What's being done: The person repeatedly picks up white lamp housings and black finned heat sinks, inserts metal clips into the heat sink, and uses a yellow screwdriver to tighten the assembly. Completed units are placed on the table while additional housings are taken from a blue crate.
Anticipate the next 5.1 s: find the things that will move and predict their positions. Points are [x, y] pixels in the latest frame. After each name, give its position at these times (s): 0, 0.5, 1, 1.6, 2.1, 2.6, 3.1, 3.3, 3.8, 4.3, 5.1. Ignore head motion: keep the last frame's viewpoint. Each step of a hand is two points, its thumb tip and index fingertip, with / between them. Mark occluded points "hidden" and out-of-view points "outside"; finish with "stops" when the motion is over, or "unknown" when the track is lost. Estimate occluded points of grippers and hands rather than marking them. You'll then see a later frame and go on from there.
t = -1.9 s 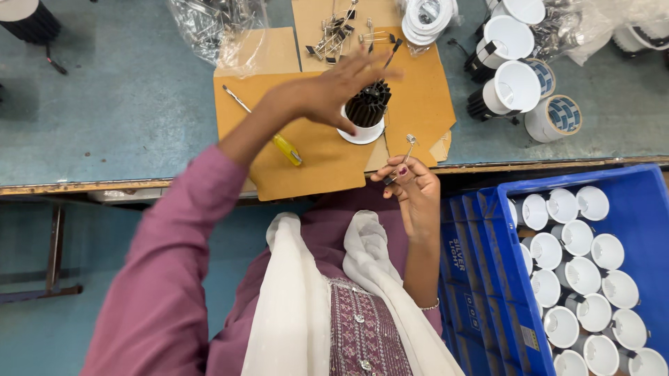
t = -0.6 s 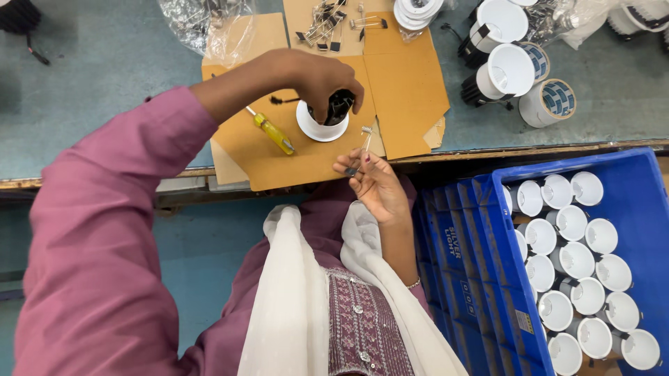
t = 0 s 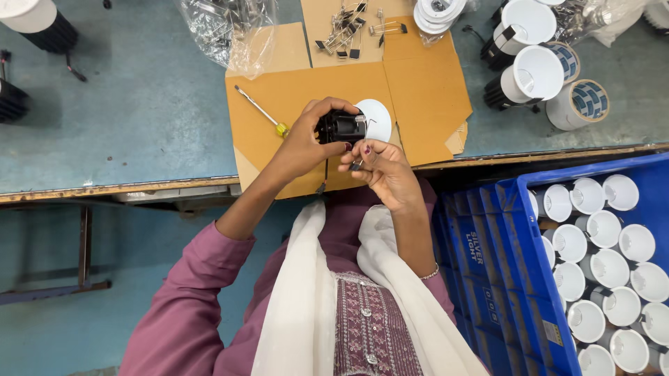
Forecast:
white lamp housing with black heat sink: [355, 125] [356, 124] [357, 128] [359, 128] [364, 127] [362, 129] [369, 132] [371, 133] [362, 137] [362, 133] [352, 136]
yellow-handled screwdriver: [278, 126] [278, 126] [278, 126] [278, 126] [278, 126] [278, 126] [278, 126] [278, 126] [278, 126] [277, 100] [371, 76]
metal spring clip with black tip: [361, 142] [359, 142] [359, 146] [370, 144] [374, 135] [371, 129] [378, 130] [380, 132] [373, 141] [375, 153] [358, 153]
left hand: [344, 149]/[352, 114] [354, 126]/[358, 113] [352, 130]/[355, 121] [356, 137]/[357, 124] [358, 133]/[364, 117] [359, 134]/[365, 119] [367, 137]/[374, 125] [368, 139]/[380, 127] [337, 114]/[352, 88] [278, 107]/[274, 91] [364, 51]/[372, 73]
right hand: [366, 147]/[355, 153] [359, 149]/[352, 157] [360, 156]/[353, 164] [371, 155]/[370, 152] [376, 141]/[370, 108] [374, 133]/[368, 120] [385, 134]/[374, 118] [389, 138]/[384, 125] [374, 149]/[387, 137] [365, 152]/[376, 162] [353, 157]/[362, 160]

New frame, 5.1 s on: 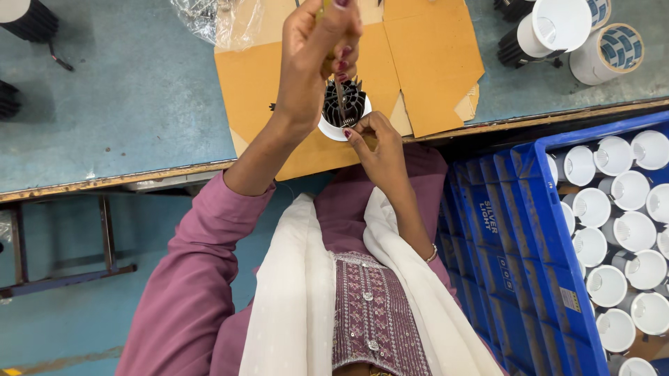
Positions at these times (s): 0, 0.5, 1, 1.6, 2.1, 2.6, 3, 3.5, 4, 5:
white lamp housing with black heat sink: [344, 109] [347, 110] [342, 108] [345, 102] [354, 114] [368, 102] [460, 33] [476, 11] stops
white lamp housing with black heat sink: [4, 99] [4, 99] [4, 99] [4, 99] [4, 99] [4, 99] [4, 99] [4, 99] outside [306, 125]
yellow-handled screwdriver: [334, 37] [347, 55] [381, 69] [407, 44] [398, 29] [388, 27] [320, 78] [276, 103] [278, 95] hidden
left hand: [337, 6]/[353, 34] [346, 30]/[362, 49] [398, 72]/[391, 69] [431, 41]/[432, 16] [418, 19]/[403, 46] [401, 29]/[405, 5] [352, 88]/[346, 73] [289, 130]/[272, 80] outside [332, 122]/[340, 63]
right hand: [347, 131]/[357, 134] [346, 132]/[358, 133] [362, 135]/[364, 121] [371, 127]/[367, 138] [370, 124]/[370, 138] [347, 108]/[387, 78] [494, 38]/[454, 28] [474, 39]/[443, 27] [301, 107]/[294, 82] [399, 10]/[403, 5]

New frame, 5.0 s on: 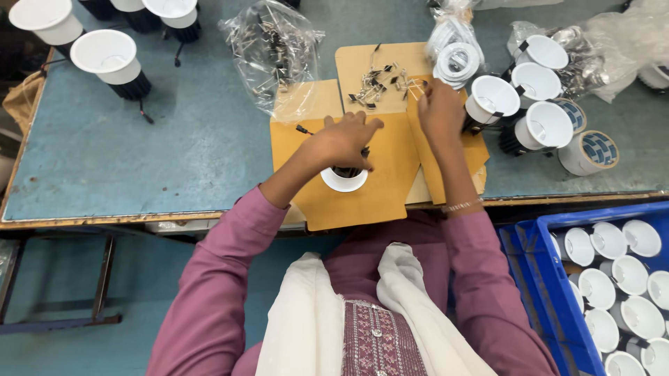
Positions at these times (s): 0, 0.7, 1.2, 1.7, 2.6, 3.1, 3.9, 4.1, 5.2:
white lamp housing with black heat sink: [345, 167] [343, 158] [343, 158] [345, 159] [366, 167] [371, 165] [373, 168] [372, 168] [380, 174]
metal spring clip with black tip: [419, 88] [394, 207] [375, 205] [399, 200] [378, 182] [374, 177] [372, 182] [370, 182] [386, 177]
left hand: [367, 167]/[379, 125] [391, 201]/[391, 203] [376, 188]/[371, 191] [336, 170]/[377, 133] [361, 188]/[365, 155] [364, 171]/[374, 154] [367, 168]/[371, 163] [367, 169]/[371, 162] [376, 173]/[381, 167]
right hand: [424, 96]/[428, 93] [396, 208]/[394, 202] [377, 221]/[378, 209] [398, 211]/[384, 211] [383, 192]/[372, 194] [373, 188]/[364, 193] [370, 192]/[385, 185] [368, 191]/[379, 188] [389, 182]/[385, 161]

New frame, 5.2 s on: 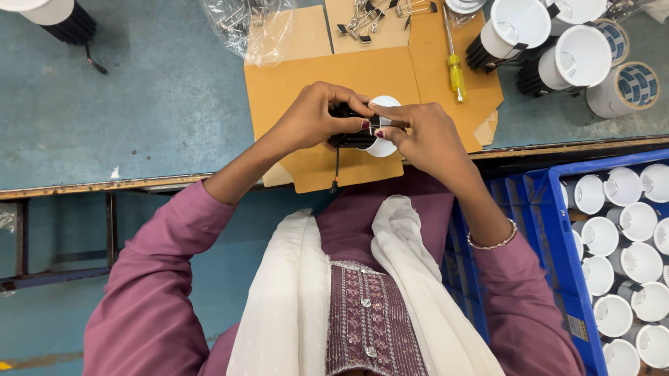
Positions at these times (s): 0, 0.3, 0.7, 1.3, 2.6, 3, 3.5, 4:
white lamp housing with black heat sink: [367, 125] [369, 123] [372, 122] [361, 106] [363, 104] [366, 107] stops
yellow-handled screwdriver: [453, 60] [453, 60] [453, 60] [453, 60] [357, 26] [371, 40] [413, 54] [403, 29]
metal spring clip with black tip: [376, 127] [377, 125] [379, 119] [368, 115] [368, 120] [368, 122] [366, 124] [375, 114]
left hand: [363, 123]/[369, 116] [365, 122]/[372, 112] [365, 122]/[374, 110] [365, 92]/[379, 89] outside/[354, 20] outside/[369, 48] [426, 18]/[399, 67] outside/[392, 39]
right hand: [380, 133]/[375, 107] [381, 129]/[376, 106] [383, 125]/[376, 103] [367, 126]/[374, 124] [365, 122]/[370, 123] [366, 121]/[371, 124] [369, 122]/[371, 125] [382, 115]/[380, 128]

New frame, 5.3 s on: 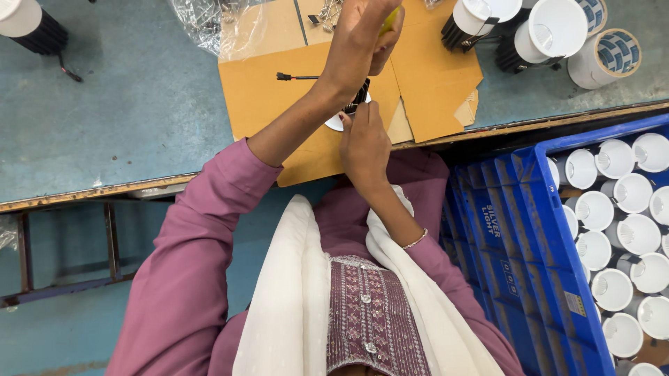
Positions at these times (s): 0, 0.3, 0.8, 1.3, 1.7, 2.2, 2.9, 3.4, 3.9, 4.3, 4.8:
white lamp housing with black heat sink: [348, 101] [349, 101] [352, 100] [357, 96] [348, 86] [329, 92] [329, 92] [329, 92] [329, 92] [329, 92] [323, 92]
yellow-handled screwdriver: [382, 29] [387, 26] [387, 13] [388, 7] [237, 42] [276, 116] [253, 106] stops
metal spring clip with black tip: hidden hidden hidden hidden hidden [354, 12] [372, 102] [370, 158] [360, 155] [381, 146] [389, 141]
left hand: outside/[372, 44] outside/[376, 41] outside/[382, 29] outside/[383, 26] [252, 4]/[252, 56] [317, 128]/[307, 115] [329, 114]/[340, 85] [364, 149]/[367, 149] [356, 133]/[351, 144] [324, 106]/[363, 34] [326, 96]/[368, 89]
right hand: [341, 115]/[357, 114] [343, 115]/[359, 115] [350, 114]/[360, 119] [344, 108]/[381, 83] [371, 70]/[354, 40] [356, 17]/[356, 10] [415, 91]/[409, 83] [376, 156]/[371, 152] [361, 165]/[354, 158] [390, 156]/[374, 156] [397, 151]/[387, 154]

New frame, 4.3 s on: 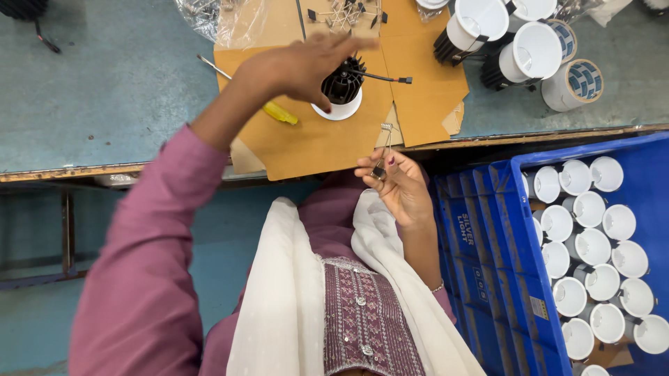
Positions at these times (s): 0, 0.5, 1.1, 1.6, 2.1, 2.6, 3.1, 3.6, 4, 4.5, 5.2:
white lamp housing with black heat sink: [339, 87] [338, 89] [349, 98] [351, 103] [360, 104] [369, 100] [372, 101] [381, 98] [383, 99] [379, 100] [329, 123]
yellow-handled screwdriver: [256, 98] [256, 98] [256, 98] [256, 98] [256, 98] [256, 98] [256, 98] [256, 98] [256, 98] [256, 98] [238, 97]
metal spring clip with black tip: [384, 148] [391, 144] [353, 119] [351, 130] [365, 122] [371, 113] [374, 110] [378, 109] [381, 107] [378, 111] [347, 136]
left hand: [330, 104]/[377, 38] [332, 95]/[373, 92] [335, 109]/[341, 83] [347, 109]/[350, 98] [351, 112]/[357, 100] [362, 110]/[365, 95] [358, 107]/[365, 95] [366, 105]/[373, 93] [371, 104]/[379, 93] [364, 103]/[376, 91] [262, 106]/[255, 84]
right hand: [392, 159]/[375, 158] [398, 154]/[388, 157] [358, 129]/[349, 135] [354, 136]/[342, 145] [371, 136]/[365, 134] [374, 123]/[372, 83] [381, 118]/[371, 83] [385, 112]/[376, 87] [385, 109]/[386, 97] [376, 118]/[390, 107] [340, 141]/[351, 148]

